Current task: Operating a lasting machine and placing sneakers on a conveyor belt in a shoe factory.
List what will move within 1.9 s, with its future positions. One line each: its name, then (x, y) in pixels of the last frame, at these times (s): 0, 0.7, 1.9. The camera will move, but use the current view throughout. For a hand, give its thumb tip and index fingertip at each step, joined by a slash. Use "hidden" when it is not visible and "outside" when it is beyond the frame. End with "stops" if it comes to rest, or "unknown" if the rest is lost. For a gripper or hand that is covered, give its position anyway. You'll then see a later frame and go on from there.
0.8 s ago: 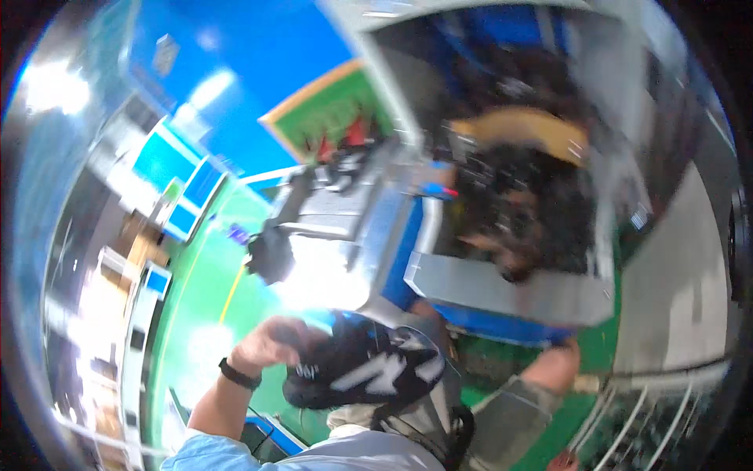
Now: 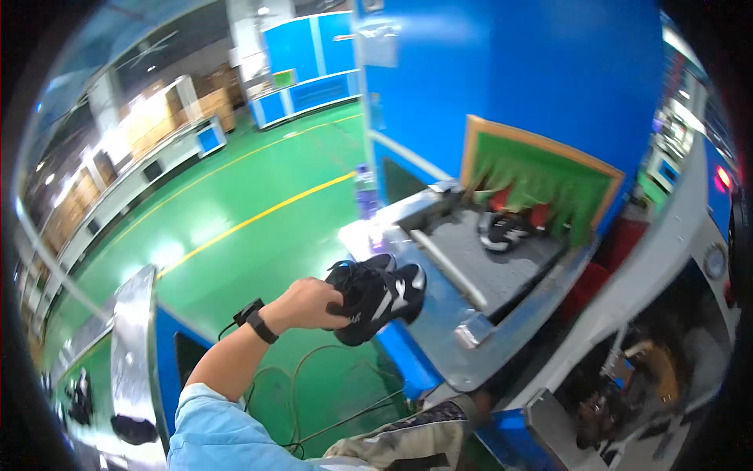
pair of black and white sneakers: (376, 297) (88, 387) hidden
left hand: (343, 322)/(332, 309) (86, 332)/(83, 334) (480, 236)/(466, 223)

